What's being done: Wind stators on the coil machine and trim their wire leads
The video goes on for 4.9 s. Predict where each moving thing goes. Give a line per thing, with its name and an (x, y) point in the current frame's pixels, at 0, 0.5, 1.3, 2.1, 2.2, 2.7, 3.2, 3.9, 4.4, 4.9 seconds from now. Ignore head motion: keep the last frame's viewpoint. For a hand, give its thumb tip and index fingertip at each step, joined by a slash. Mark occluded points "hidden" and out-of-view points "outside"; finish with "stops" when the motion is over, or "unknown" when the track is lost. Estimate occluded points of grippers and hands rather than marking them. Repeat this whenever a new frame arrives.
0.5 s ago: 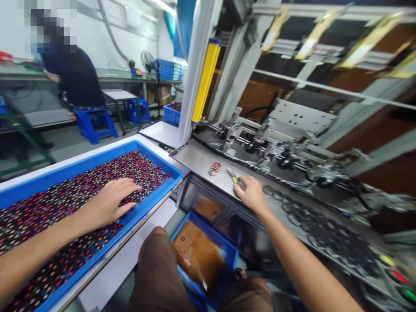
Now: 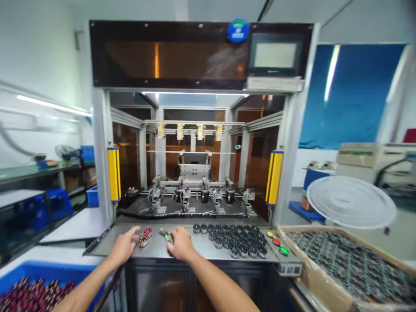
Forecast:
copper-wound stator: (143, 241) (136, 238) (176, 311) outside outside outside outside outside outside outside
left hand: (135, 244)/(143, 229) (146, 239)/(136, 227) outside/(173, 275) outside/(172, 273) outside/(177, 279) outside/(170, 283) outside/(183, 299) outside/(188, 308) outside outside
right hand: (167, 241)/(171, 236) (165, 239)/(168, 232) (206, 301)/outside outside outside outside outside outside outside outside

